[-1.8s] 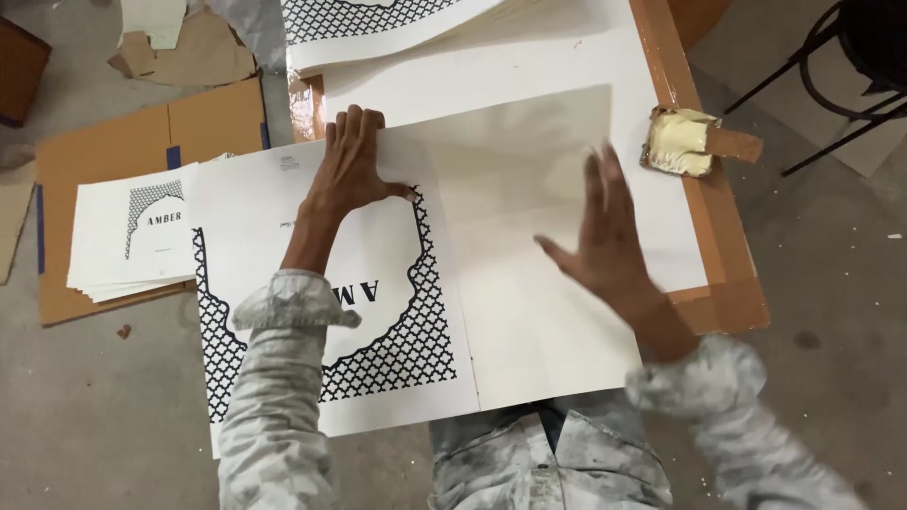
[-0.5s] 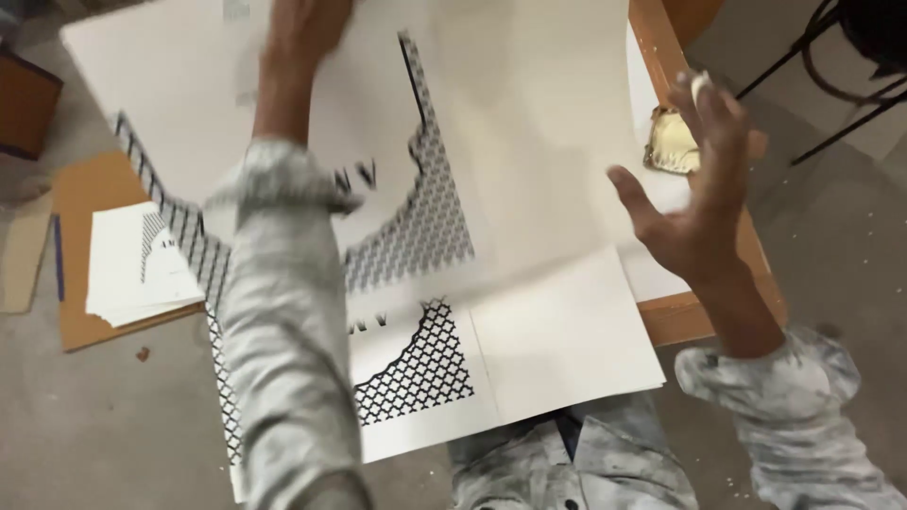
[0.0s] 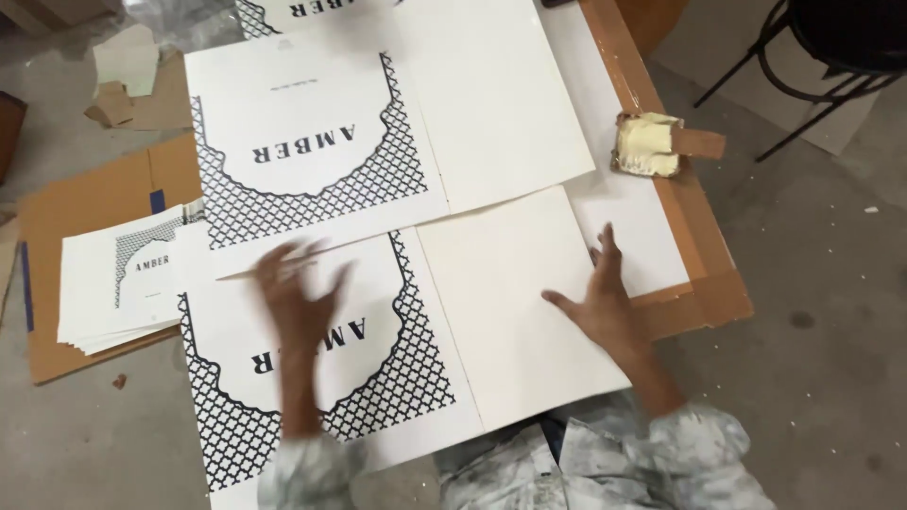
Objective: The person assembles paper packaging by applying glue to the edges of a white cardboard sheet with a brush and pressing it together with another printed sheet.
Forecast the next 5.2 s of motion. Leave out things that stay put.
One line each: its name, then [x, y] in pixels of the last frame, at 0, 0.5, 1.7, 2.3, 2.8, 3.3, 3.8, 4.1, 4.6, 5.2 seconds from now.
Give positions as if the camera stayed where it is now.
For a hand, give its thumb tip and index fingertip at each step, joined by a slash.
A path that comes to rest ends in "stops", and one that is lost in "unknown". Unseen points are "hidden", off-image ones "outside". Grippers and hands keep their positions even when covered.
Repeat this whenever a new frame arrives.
white AMBER printed sheet: [411, 333] [405, 327] [392, 302] stops
left hand: [345, 268]/[310, 250] [254, 365]/[188, 355] [481, 191]/[458, 160] [478, 185]/[453, 153] [477, 190]/[439, 150] [479, 188]/[447, 150] [485, 195]/[463, 151] stops
right hand: [544, 294]/[612, 225] [534, 298]/[584, 221] [626, 186]/[657, 150] [629, 185]/[651, 163] [594, 188]/[607, 155] [546, 204]/[566, 149] [534, 154]/[546, 110] [536, 154]/[546, 108] [539, 151]/[536, 118] [549, 166]/[543, 137]

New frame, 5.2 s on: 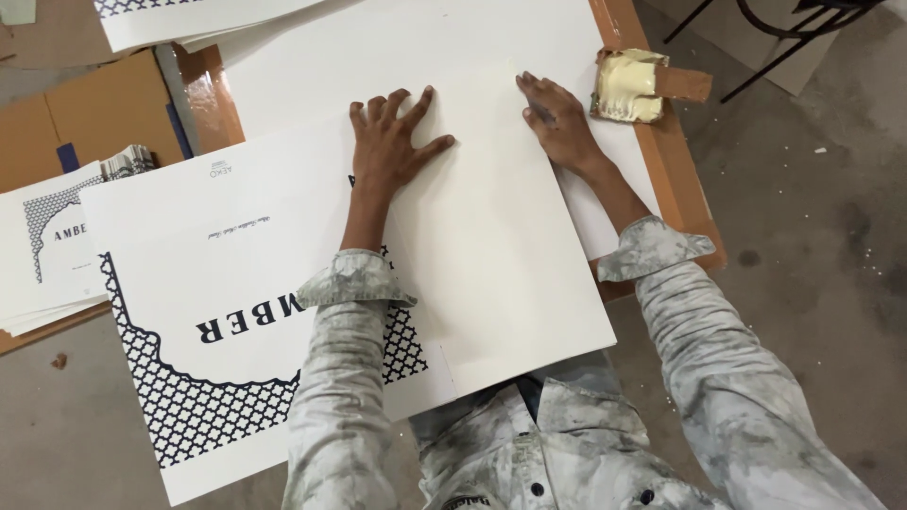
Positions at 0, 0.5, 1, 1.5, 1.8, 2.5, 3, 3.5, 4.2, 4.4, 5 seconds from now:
right hand: [526, 112]/[519, 77] [539, 156]/[534, 125] [560, 221]/[555, 185] [582, 282]/[577, 245] [599, 303]/[591, 272] [603, 135]/[612, 103] [631, 133]/[634, 117] [572, 233]/[567, 206] [602, 334]/[601, 297] [614, 352]/[612, 315] [616, 333]/[616, 289]

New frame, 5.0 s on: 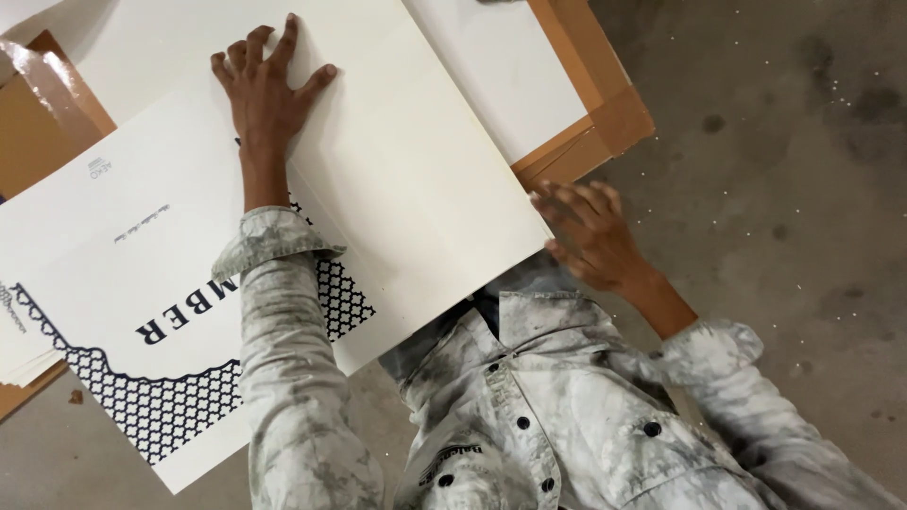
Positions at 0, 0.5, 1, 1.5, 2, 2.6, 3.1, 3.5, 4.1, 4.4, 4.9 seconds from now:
white AMBER printed sheet: [276, 227] [276, 227] [276, 227] [276, 227] [276, 227] [276, 227] [276, 227] [288, 226] outside [139, 14] outside
left hand: [334, 73]/[288, 22] [335, 73]/[290, 20] [334, 68]/[288, 14] [336, 86]/[292, 34] [330, 84]/[287, 31] [327, 66]/[283, 20] [316, 105]/[248, 9] [293, 136]/[229, 51] outside [310, 35]/outside [343, 69]/[311, 42]
right hand: [547, 243]/[537, 198] [550, 250]/[539, 206] [574, 274]/[558, 237] [412, 73]/[400, 23] [399, 38]/[385, 1] [536, 231]/[514, 195] [595, 274]/[582, 229] [572, 247]/[560, 195] [578, 200]/[586, 147] [545, 131]/[555, 82] [506, 22]/outside

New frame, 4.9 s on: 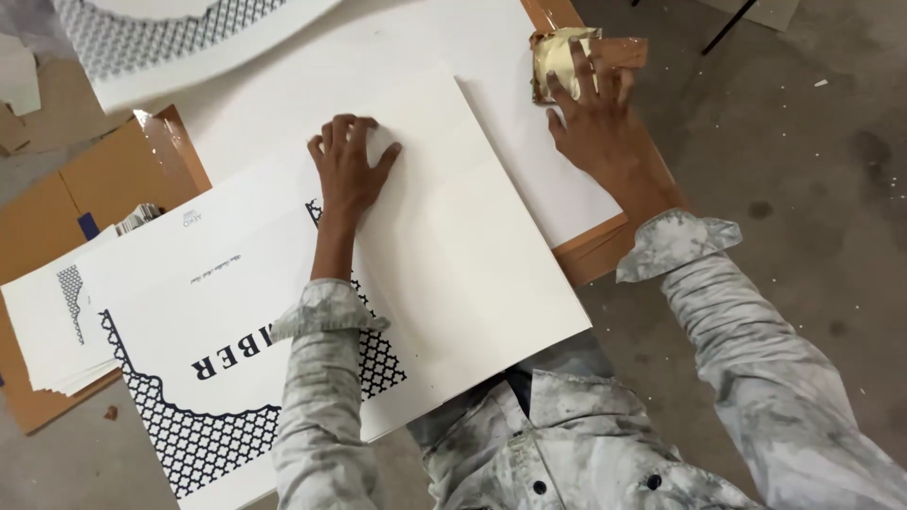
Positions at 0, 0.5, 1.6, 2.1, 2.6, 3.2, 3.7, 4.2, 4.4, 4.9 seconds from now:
left hand: [398, 150]/[373, 126] [402, 142]/[354, 114] [403, 144]/[374, 101] [405, 143]/[374, 101] [403, 141]/[373, 100] [403, 140]/[374, 100] [404, 139]/[375, 99] [406, 134]/[378, 94] [406, 137]/[377, 96] [405, 143]/[377, 102]
right hand: [550, 114]/[552, 78] [561, 101]/[566, 85] [451, 88]/[437, 66] [467, 109]/[450, 90] [493, 159]/[476, 138] [517, 246]/[512, 198] [560, 317]/[555, 269] [609, 364]/[603, 326] [594, 312]/[589, 276] [442, 104]/[438, 58]

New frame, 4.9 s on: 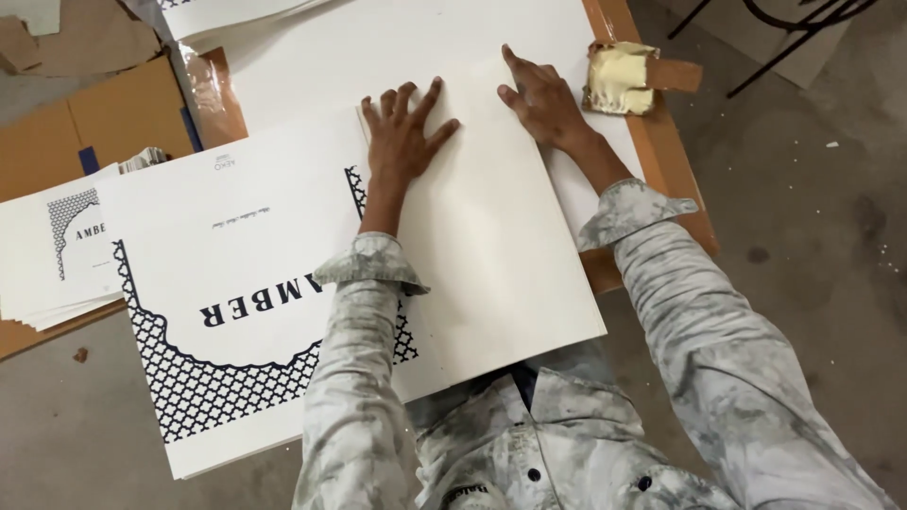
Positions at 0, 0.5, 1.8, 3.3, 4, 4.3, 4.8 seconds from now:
left hand: [457, 125]/[436, 80] [462, 123]/[441, 79] [460, 123]/[438, 78] [461, 122]/[439, 77] [463, 118]/[440, 75] [462, 116]/[439, 73] [411, 157]/[395, 65]
right hand: [501, 92]/[506, 47] [545, 166]/[535, 136] [506, 89]/[504, 52] [494, 88]/[530, 15] [499, 106]/[531, 36] [542, 226]/[572, 167] [777, 267]/[716, 230]

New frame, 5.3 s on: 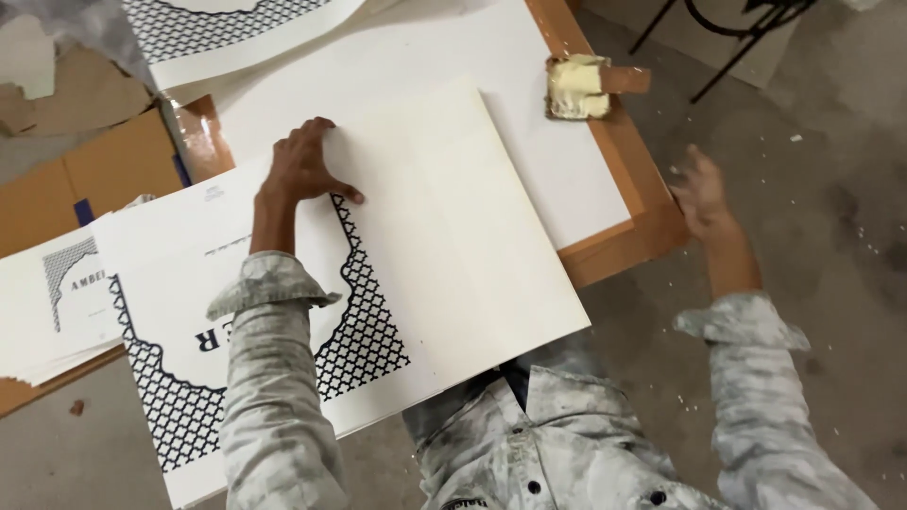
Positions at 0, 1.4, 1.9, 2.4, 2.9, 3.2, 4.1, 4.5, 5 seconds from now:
white AMBER printed sheet: [340, 283] [266, 75] [261, 25] stops
white AMBER printed sheet: hidden [349, 251] [333, 221] [309, 214] [368, 293] [364, 294] [350, 289] [349, 293] [343, 288]
left hand: [359, 204]/[330, 128] [357, 44]/outside [168, 247]/[119, 276] [126, 330]/[103, 331] [194, 425]/[172, 427] [180, 396]/[167, 414] [445, 134]/[413, 104] [447, 139]/[421, 113] [444, 134]/[417, 113]
right hand: [700, 150]/[685, 156] [392, 186]/[360, 112] [472, 241]/[485, 156] [500, 215]/[536, 140] [560, 316]/[596, 258] [534, 299]/[580, 239] [529, 359]/[558, 261] [538, 364]/[547, 260] [538, 359]/[545, 258]

